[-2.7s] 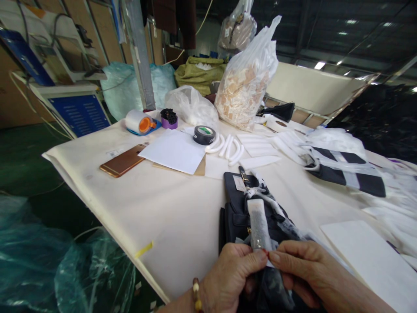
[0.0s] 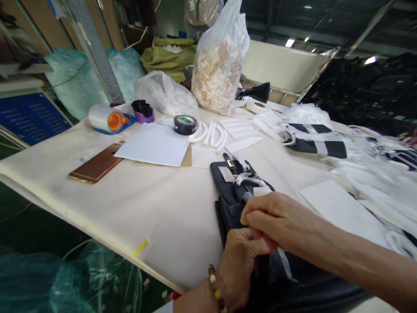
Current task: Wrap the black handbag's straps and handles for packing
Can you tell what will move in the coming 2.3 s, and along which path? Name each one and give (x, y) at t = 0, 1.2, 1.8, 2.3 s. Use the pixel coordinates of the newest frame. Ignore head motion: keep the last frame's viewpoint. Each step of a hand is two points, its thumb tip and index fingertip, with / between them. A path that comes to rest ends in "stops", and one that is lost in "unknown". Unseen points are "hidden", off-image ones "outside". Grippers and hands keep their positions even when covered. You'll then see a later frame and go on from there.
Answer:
right hand: (254, 211)/(255, 225) (274, 240)/(289, 252) (272, 244)/(278, 256) (268, 240)/(281, 260)

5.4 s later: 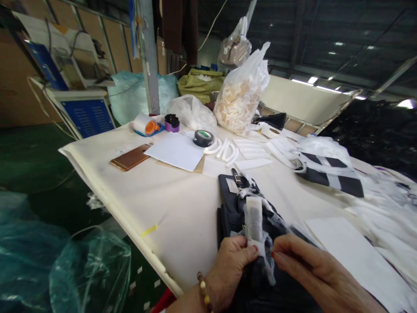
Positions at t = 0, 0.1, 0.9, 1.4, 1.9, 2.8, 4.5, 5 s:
black handbag: (264, 250) (264, 250) (264, 250) (264, 250) (264, 250) (264, 250) (266, 262) (269, 264)
coiled strap in white wrapping: (258, 239) (255, 235) (257, 234) (256, 234) (255, 231) (252, 236) (261, 254) (252, 251)
left hand: (263, 248)/(266, 253) (264, 249)/(269, 252) (262, 251)/(268, 253) (262, 248)/(271, 247) (261, 252)/(255, 242) (257, 253)/(250, 243) (259, 253)/(257, 258) (249, 250)/(245, 251)
right hand: (271, 254)/(270, 264) (260, 247)/(261, 260) (253, 243)/(253, 253) (255, 240)/(262, 239) (252, 240)/(263, 233) (249, 239)/(266, 248) (309, 268)/(298, 248) unknown

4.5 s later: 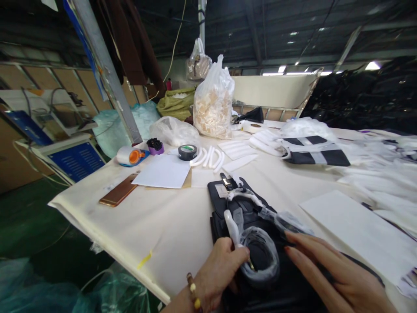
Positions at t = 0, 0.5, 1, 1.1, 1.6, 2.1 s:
black handbag: (264, 259) (267, 261) (255, 266) (254, 264) (251, 261) (251, 260)
coiled strap in white wrapping: (254, 252) (245, 252) (231, 256) stops
coiled strap in white wrapping: (288, 224) (288, 224) (288, 224) (287, 250) (289, 256) (285, 260)
left hand: (251, 252)/(252, 257) (242, 252)/(240, 254) (226, 252)/(220, 252) (224, 251)/(219, 249) (219, 251)/(212, 240) (220, 252)/(216, 237)

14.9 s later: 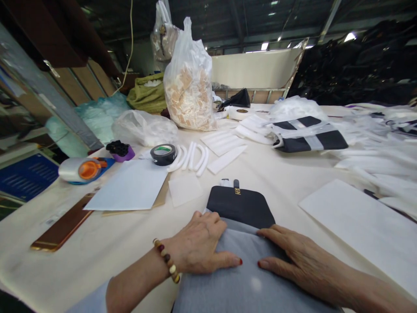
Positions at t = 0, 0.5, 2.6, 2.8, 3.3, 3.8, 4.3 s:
translucent tissue paper sheet: (251, 274) (252, 268) (259, 271) (257, 272) (254, 270) (253, 272) (252, 274)
left hand: (241, 262)/(229, 236) (231, 262)/(225, 234) (222, 268)/(234, 225) (219, 266)/(235, 223) (227, 241)/(232, 229) (220, 229)/(226, 238) (245, 260)/(227, 239)
right hand: (261, 260)/(257, 244) (271, 260)/(268, 250) (303, 242)/(287, 244) (306, 228)/(286, 245) (266, 257)/(272, 254) (265, 256)/(268, 254) (269, 258)/(257, 241)

